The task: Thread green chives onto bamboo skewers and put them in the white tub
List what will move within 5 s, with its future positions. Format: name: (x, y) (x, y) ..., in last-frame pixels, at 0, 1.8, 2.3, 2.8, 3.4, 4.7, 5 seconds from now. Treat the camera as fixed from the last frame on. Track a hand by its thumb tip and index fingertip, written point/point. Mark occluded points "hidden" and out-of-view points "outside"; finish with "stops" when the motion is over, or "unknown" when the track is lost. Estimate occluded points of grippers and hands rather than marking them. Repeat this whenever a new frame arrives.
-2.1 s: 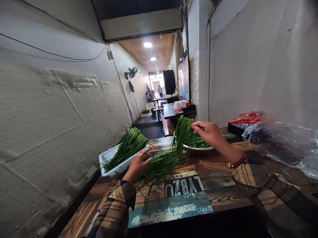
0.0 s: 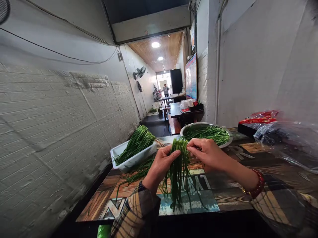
bamboo skewer threaded with green chives: (179, 162) (178, 153) (208, 136) (187, 160) (179, 173) (174, 169) (174, 171)
left hand: (182, 152)/(184, 152) (152, 166)/(156, 158) (170, 188)/(173, 185) (162, 164)/(163, 164) unknown
right hand: (188, 146)/(189, 152) (194, 138)/(194, 141) (227, 123)/(227, 126) (206, 144)/(206, 147) (186, 159)/(186, 162) stops

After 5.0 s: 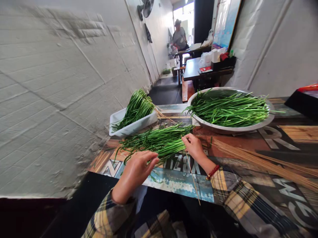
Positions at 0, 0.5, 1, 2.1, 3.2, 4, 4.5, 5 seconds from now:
bamboo skewer threaded with green chives: (168, 147) (177, 143) (177, 144) stops
left hand: (160, 159)/(161, 157) (174, 129)/(175, 130) (175, 132)/(177, 131) (178, 132)/(181, 133) (179, 133)/(181, 135) (173, 130)/(177, 129) (172, 130)/(173, 132) (171, 128)/(173, 122)
right hand: (183, 137)/(183, 140) (183, 134)/(182, 137) (183, 136)/(182, 139) (185, 136)/(181, 134) (186, 136)/(185, 130) (184, 137)/(183, 137) stops

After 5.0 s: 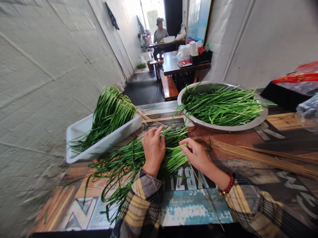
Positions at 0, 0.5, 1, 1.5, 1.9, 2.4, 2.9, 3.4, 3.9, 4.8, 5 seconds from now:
left hand: (163, 137)/(165, 129) (169, 139)/(170, 141) (172, 139)/(175, 138) (174, 142)/(179, 140) (174, 141)/(177, 144) (176, 141)/(179, 144) (175, 141)/(179, 144) (176, 141)/(179, 144) (176, 142)/(180, 144) stops
right hand: (182, 146)/(180, 146) (182, 146)/(180, 146) (183, 146)/(180, 145) (183, 146)/(181, 145) (183, 145)/(180, 144) (183, 146)/(179, 145) (183, 146)/(179, 145) (183, 146)/(179, 145) (184, 146)/(179, 145) (184, 146)/(181, 139) (184, 146)/(182, 140)

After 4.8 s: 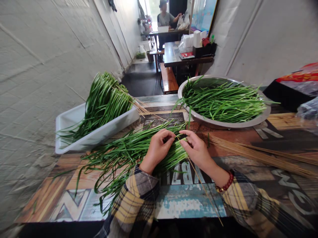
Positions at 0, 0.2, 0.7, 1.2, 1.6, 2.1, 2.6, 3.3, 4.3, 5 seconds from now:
left hand: (173, 138)/(176, 140) (174, 139)/(176, 140) (163, 131)/(167, 130) (167, 137)/(168, 134) (169, 137)/(172, 130) (168, 135)/(175, 132) (172, 135)/(174, 137) (175, 138)/(178, 140) stops
right hand: (182, 141)/(179, 133) (182, 141)/(180, 135) (180, 142)/(178, 139) stops

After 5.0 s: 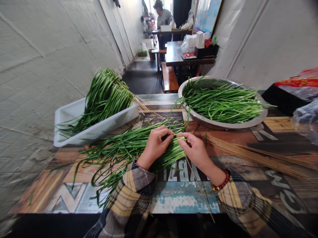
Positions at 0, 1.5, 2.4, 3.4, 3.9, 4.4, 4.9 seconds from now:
bamboo skewer threaded with green chives: (172, 153) (174, 149) (174, 154) (169, 152) stops
left hand: (173, 135)/(174, 139) (174, 138)/(174, 140) (177, 139)/(177, 137) (154, 124)/(156, 121) (150, 124)/(153, 124) (153, 126)/(154, 128) (152, 127)/(155, 129)
right hand: (179, 140)/(177, 137) (186, 134)/(180, 136) (181, 136)/(181, 142) (179, 138)/(179, 143) (179, 138)/(177, 142) stops

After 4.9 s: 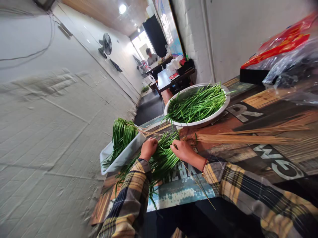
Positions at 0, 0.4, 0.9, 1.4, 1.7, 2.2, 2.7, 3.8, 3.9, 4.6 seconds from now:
bamboo skewer threaded with green chives: (166, 159) (165, 159) (168, 158) (172, 158) (173, 159) (172, 160) (172, 159) (173, 162) (172, 162) (170, 162)
left hand: (156, 145)/(158, 145) (154, 141)/(155, 141) (166, 143)/(167, 143) (169, 146)/(171, 147) (168, 147)/(170, 148) (167, 147)/(170, 148) (167, 147)/(170, 148) (169, 150)/(171, 152) (169, 149)/(171, 152) (171, 148)/(170, 156)

